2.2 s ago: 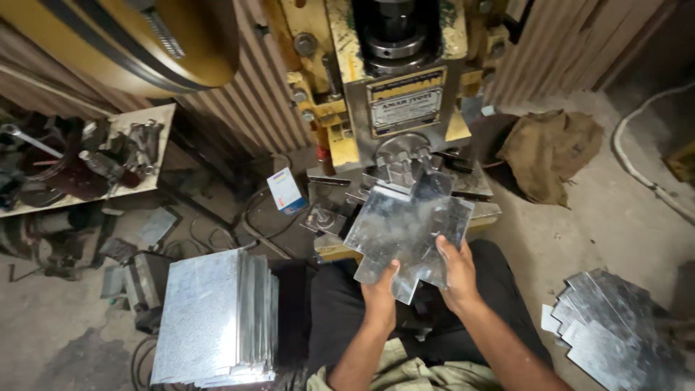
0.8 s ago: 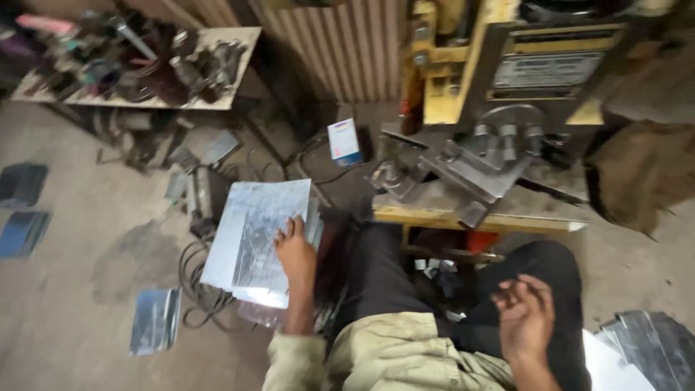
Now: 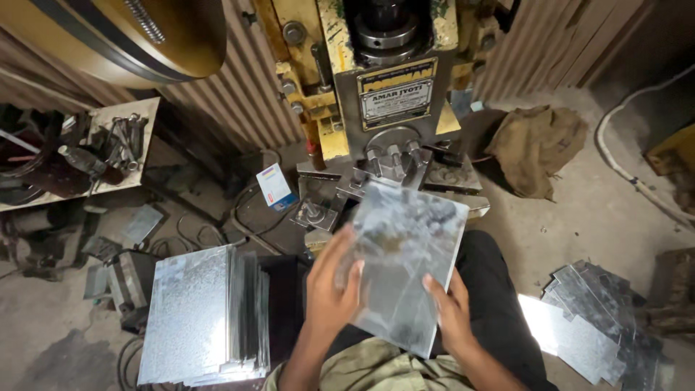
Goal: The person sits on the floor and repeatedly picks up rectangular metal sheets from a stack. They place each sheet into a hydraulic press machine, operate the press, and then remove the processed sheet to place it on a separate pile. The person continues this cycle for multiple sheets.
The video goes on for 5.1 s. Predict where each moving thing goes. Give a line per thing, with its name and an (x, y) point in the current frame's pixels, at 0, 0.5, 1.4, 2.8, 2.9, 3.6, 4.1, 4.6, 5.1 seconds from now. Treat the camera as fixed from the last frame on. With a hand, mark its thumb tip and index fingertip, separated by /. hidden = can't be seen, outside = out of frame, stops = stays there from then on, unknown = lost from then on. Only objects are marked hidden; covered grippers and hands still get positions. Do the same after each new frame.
galvanized metal sheet: (404, 264) (399, 228) (391, 238) (400, 217) (404, 218) (397, 256) (398, 223) hidden hidden
left hand: (363, 264)/(353, 234) (385, 263)/(402, 236) (389, 265)/(373, 244) (384, 266)/(396, 236) (392, 258)/(401, 235) (379, 294)/(377, 281) (385, 252)/(378, 238) (244, 262)/(219, 263) (228, 294)/(184, 296)
right hand: (428, 278)/(429, 259) (430, 225)/(430, 213) (429, 230)/(419, 226) (421, 223)/(420, 215) (424, 223)/(423, 215) (427, 273)/(420, 264) (428, 223)/(422, 217) unknown

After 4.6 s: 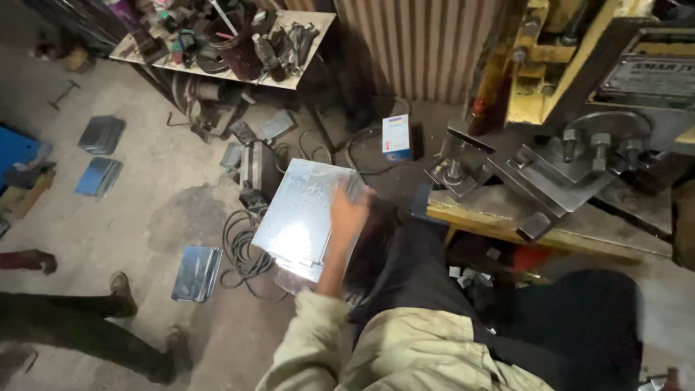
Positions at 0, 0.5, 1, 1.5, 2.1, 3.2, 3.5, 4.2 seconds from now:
galvanized metal sheet: (302, 212) (306, 216) (316, 211) (546, 288) (565, 244) (545, 237) (556, 243) (560, 266)
left hand: (367, 193)/(344, 183) (339, 214)/(305, 198) (332, 242)/(333, 222) (493, 250)/(495, 223) (511, 274)/(554, 258) (513, 265)/(500, 235) (518, 270)/(501, 238) (506, 324)/(513, 307)

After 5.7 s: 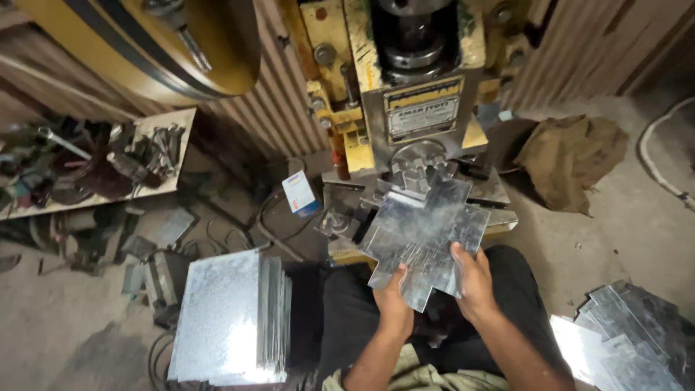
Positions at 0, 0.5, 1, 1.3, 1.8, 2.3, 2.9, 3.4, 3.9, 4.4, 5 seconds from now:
galvanized metal sheet: (426, 239) (426, 248) hidden hidden hidden hidden hidden hidden hidden (625, 390) (625, 390)
galvanized metal sheet: (216, 316) (216, 316) (216, 316) (216, 316) (235, 309) (218, 327) (219, 330) (223, 324) (239, 330) (435, 291) (426, 250)
left hand: (405, 266)/(397, 250) (384, 265)/(383, 252) (247, 282)/(202, 283) (251, 308)/(217, 302) (268, 310)/(263, 299) (236, 314)/(235, 320) (225, 324)/(225, 333) (219, 306)/(181, 310) (223, 331)/(217, 330) (401, 274)/(384, 248) (400, 289)/(420, 260)
right hand: (455, 245)/(451, 234) (468, 250)/(465, 243) unknown

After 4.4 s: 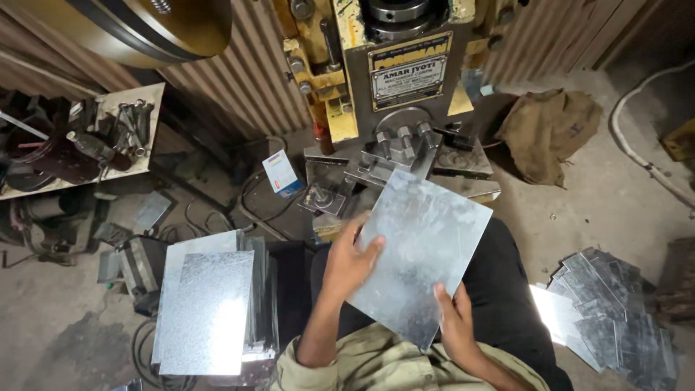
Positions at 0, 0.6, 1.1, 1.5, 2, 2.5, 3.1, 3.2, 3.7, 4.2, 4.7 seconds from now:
galvanized metal sheet: (416, 254) (407, 214) (402, 242) (399, 255) (400, 210) (401, 255) (402, 204) (403, 207) (420, 241) (401, 222) (403, 213)
left hand: (382, 239)/(365, 214) (382, 254)/(401, 224) (387, 275)/(392, 261) (390, 297)/(377, 276) (397, 236)/(370, 218) (387, 299)/(386, 261) (421, 310)/(408, 247) (410, 292)/(411, 239) (388, 286)/(397, 270) (384, 264)/(384, 253) (382, 241)/(378, 232)
right hand: (439, 288)/(435, 274) (439, 220)/(433, 212) (464, 239)/(442, 233) (428, 281)/(427, 268) (465, 209)/(445, 206) (445, 248)/(457, 225) (431, 207)/(430, 196) (434, 200)/(431, 189) (467, 236)/(444, 227) (433, 233)/(427, 224) (432, 215)/(430, 208)

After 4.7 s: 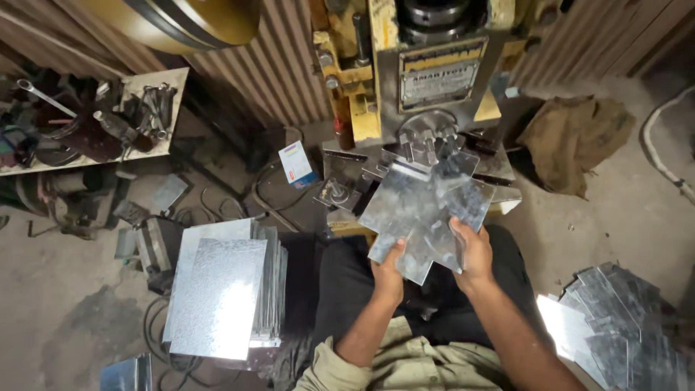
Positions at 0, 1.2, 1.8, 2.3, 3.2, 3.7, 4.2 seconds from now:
galvanized metal sheet: (218, 298) (426, 271) (431, 213) (428, 227) (417, 223) (416, 232) (431, 254)
left hand: (401, 242)/(397, 232) (375, 246)/(375, 232) (421, 287)/(430, 244) (412, 262)/(430, 240) (410, 245)/(398, 230) (413, 252)/(398, 235) (384, 317)/(409, 298)
right hand: (455, 220)/(453, 212) (461, 303)/(451, 294) (455, 220)/(447, 216) (478, 228)/(454, 220) (454, 229)/(449, 219) (492, 231)/(480, 198) (460, 276)/(467, 268)

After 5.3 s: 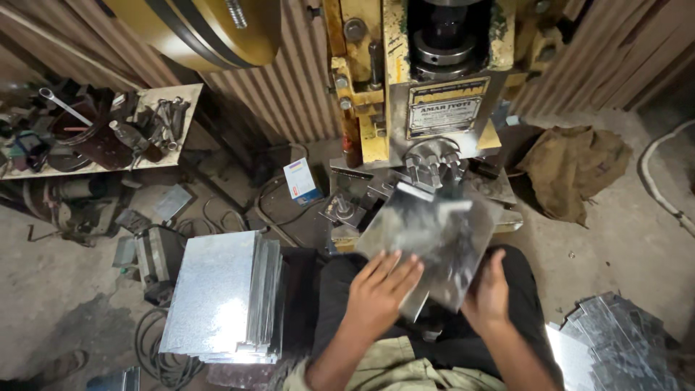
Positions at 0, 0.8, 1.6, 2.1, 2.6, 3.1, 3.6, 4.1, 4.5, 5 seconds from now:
galvanized metal sheet: (431, 245) (425, 230) hidden hidden hidden hidden hidden hidden hidden hidden
galvanized metal sheet: (210, 292) (210, 292) (200, 297) (208, 300) (213, 313) (434, 274) (438, 236) (430, 260) (430, 273) (426, 238)
left hand: (403, 289)/(417, 268) (412, 259)/(401, 244) (255, 272)/(218, 262) (237, 285)/(235, 284) (237, 303)/(232, 312) (393, 258)/(373, 226) (402, 284)/(419, 249) (399, 289)/(406, 270) (411, 322)/(392, 302) (416, 266)/(398, 246)
right hand: (495, 251)/(462, 242) (467, 227)/(455, 221) unknown

